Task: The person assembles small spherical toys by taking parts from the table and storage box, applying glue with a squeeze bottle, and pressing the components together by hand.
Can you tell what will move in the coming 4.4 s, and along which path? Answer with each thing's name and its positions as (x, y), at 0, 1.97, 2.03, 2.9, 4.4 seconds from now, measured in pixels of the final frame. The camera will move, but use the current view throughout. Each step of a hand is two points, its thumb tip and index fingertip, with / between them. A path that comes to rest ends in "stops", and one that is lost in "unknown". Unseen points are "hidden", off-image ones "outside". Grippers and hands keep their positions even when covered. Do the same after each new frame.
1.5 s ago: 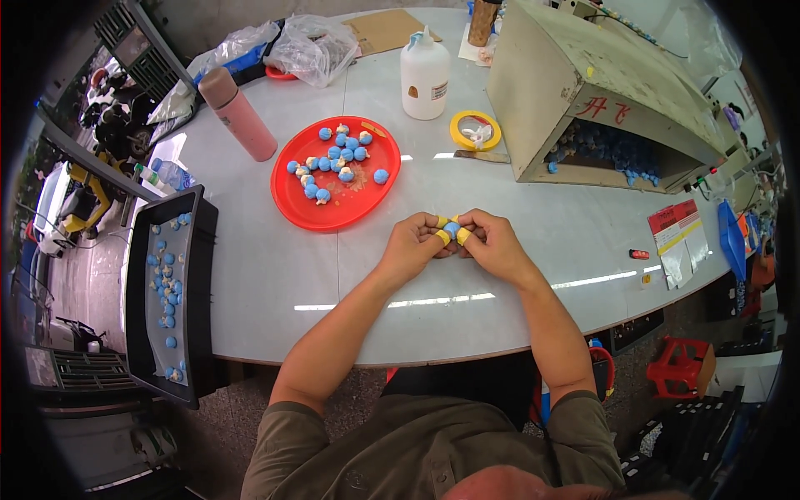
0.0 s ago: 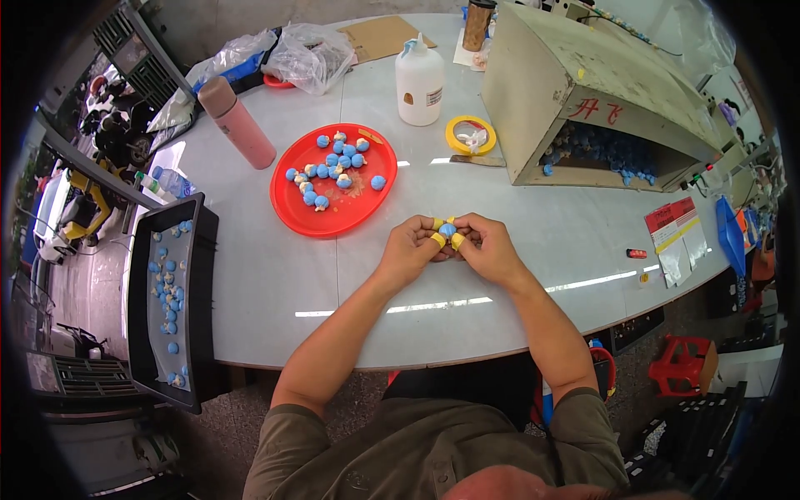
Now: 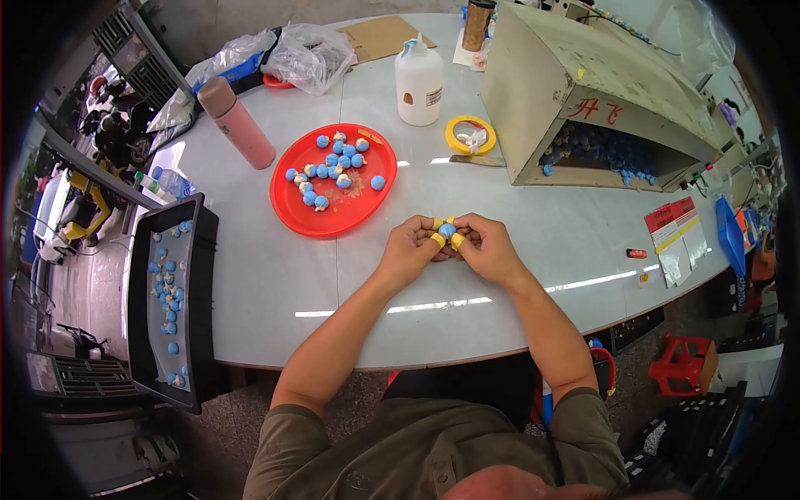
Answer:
blue and white round toy: (448, 230) (452, 251) (451, 251) (436, 244) (455, 257)
small glue squeeze bottle: (644, 275) (644, 275) (644, 275) (558, 232) (488, 258)
left hand: (441, 236)/(445, 225) (455, 253)/(454, 240) (454, 252)/(454, 239) (428, 239)/(439, 234) (456, 257)/(459, 249)
right hand: (456, 236)/(450, 225) (462, 265)/(467, 227) (471, 266)/(479, 228) (557, 238)/(566, 226) (479, 258)/(483, 246)

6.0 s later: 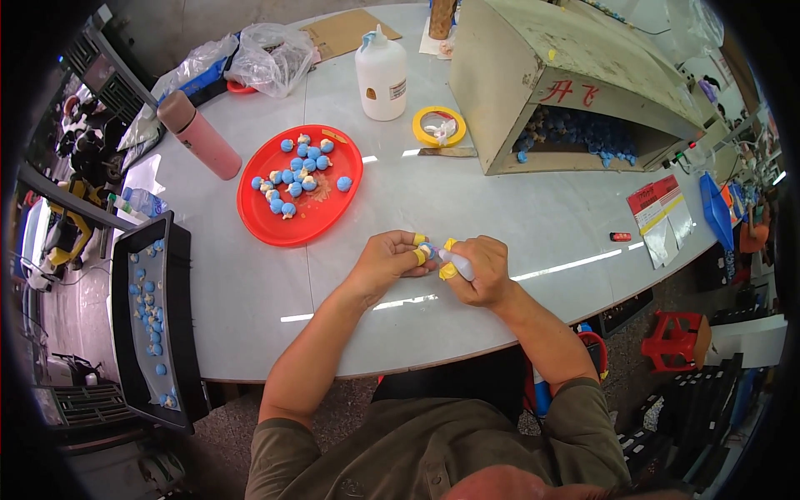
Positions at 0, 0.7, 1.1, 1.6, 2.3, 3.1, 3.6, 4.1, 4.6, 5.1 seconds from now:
blue and white round toy: (426, 251) (425, 251) (420, 245) (420, 243) (418, 240) (415, 232) (422, 229) (431, 235) stops
small glue squeeze bottle: (460, 264) (461, 262) (510, 222) (631, 255) stops
left hand: (426, 249)/(428, 243) (425, 250)/(428, 244) (418, 245)/(423, 236) (417, 247)/(418, 235) (418, 245)/(417, 233) (419, 235)/(414, 224) (411, 229)/(416, 222) (424, 236)/(429, 226) stops
right hand: (448, 262)/(455, 252) (450, 260)/(457, 247) (503, 231)/(512, 210) (621, 250)/(630, 251) (534, 171)/(534, 155) (433, 238)/(429, 224) (439, 230)/(436, 218) (446, 237)/(440, 221) (449, 235)/(435, 217) (449, 231)/(432, 214)

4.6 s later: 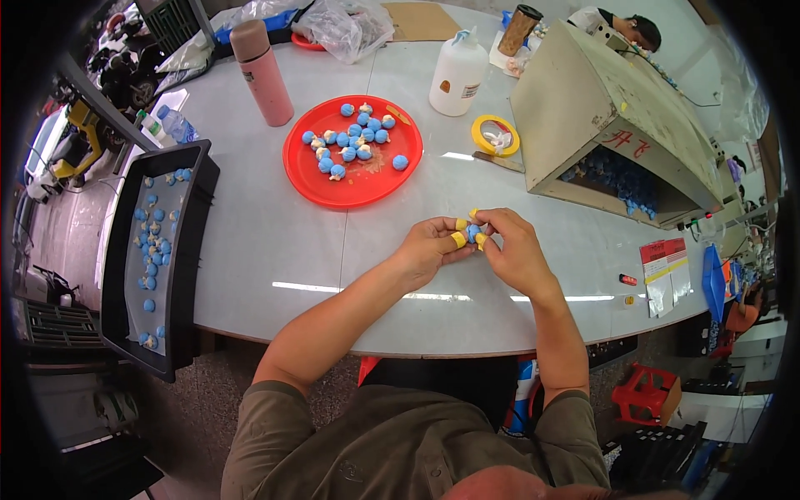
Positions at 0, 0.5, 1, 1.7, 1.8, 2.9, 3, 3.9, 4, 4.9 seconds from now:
left hand: (466, 233)/(470, 226) (468, 234)/(471, 227) (465, 226)/(469, 227) (456, 231)/(459, 236) (455, 232)/(457, 236) (470, 233)/(469, 238) (469, 233)/(468, 237) (458, 216)/(455, 212) (457, 216)/(455, 213) (459, 226)/(459, 218)
right hand: (489, 237)/(482, 216) (491, 233)/(479, 213) (478, 231)/(475, 226) (467, 227)/(470, 241) (468, 227)/(471, 242) (477, 227)/(483, 240) (478, 226)/(484, 240) (474, 223)/(470, 222) stops

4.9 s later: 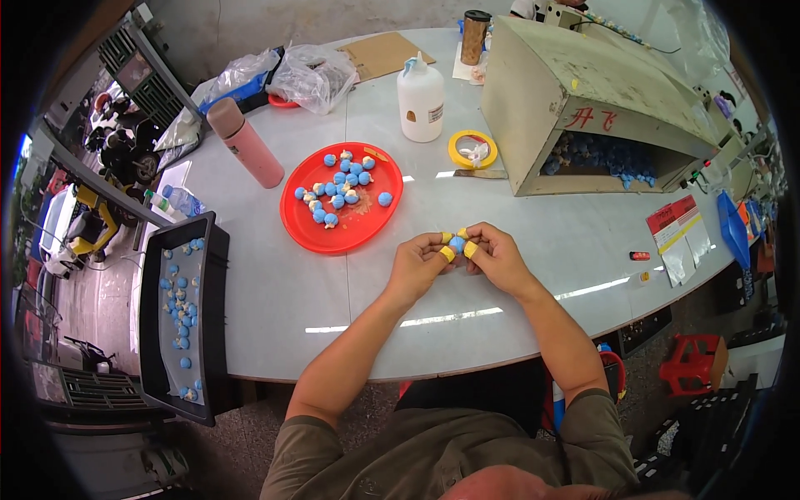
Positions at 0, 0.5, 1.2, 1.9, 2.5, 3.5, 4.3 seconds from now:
right hand: (467, 245)/(463, 237) (466, 251)/(464, 248) (468, 250)/(464, 243) (469, 243)/(466, 248) (471, 255)/(462, 243) (474, 252)/(466, 239) (482, 253)/(487, 244)

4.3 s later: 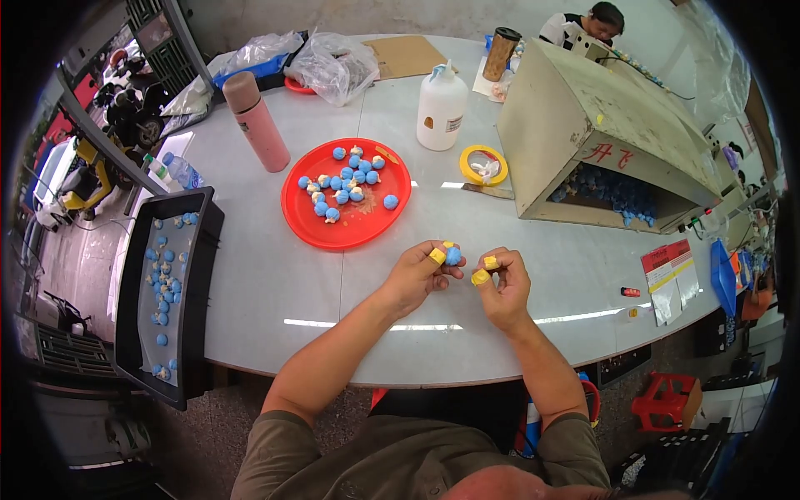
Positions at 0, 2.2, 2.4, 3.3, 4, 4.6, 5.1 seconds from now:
left hand: (443, 245)/(456, 249) (451, 265)/(455, 256) (447, 268)/(453, 258) (447, 271)/(450, 261) (448, 268)/(452, 257) (448, 268)/(452, 259) (443, 259)/(452, 261)
right hand: (481, 269)/(488, 262) (468, 263)/(468, 257) (466, 265)/(466, 259) (465, 268)/(467, 264) (465, 266)/(467, 262) (464, 268)/(469, 266) (464, 263)/(461, 260)

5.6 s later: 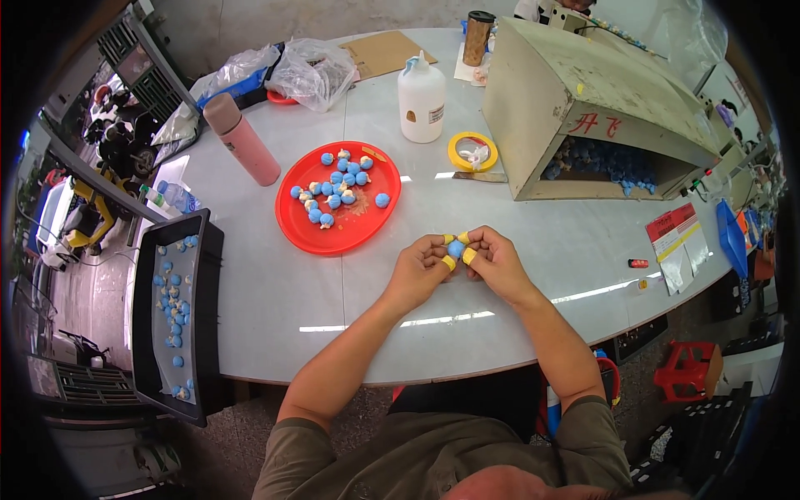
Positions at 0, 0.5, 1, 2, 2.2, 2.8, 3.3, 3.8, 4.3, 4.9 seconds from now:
blue and white round toy: (455, 249) (451, 254) (454, 268) (453, 278) (453, 280) (456, 258) (430, 234) (343, 207) stops
left hand: (452, 258)/(452, 241) (446, 250)/(457, 242) (452, 250)/(473, 257) (456, 257)/(477, 267) (457, 258)/(479, 268) (459, 260)/(466, 243) (435, 238)/(433, 221) (366, 211)/(384, 200) (425, 235)/(438, 232) (440, 246)/(447, 242)
right hand: (464, 250)/(462, 243) (458, 264)/(471, 251) (457, 277)/(476, 278) (456, 281)/(472, 291) (456, 282)/(472, 292) (464, 267)/(483, 272) (468, 259)/(480, 257) (474, 249)/(482, 249) (559, 184)/(563, 174) (541, 199)/(552, 187)

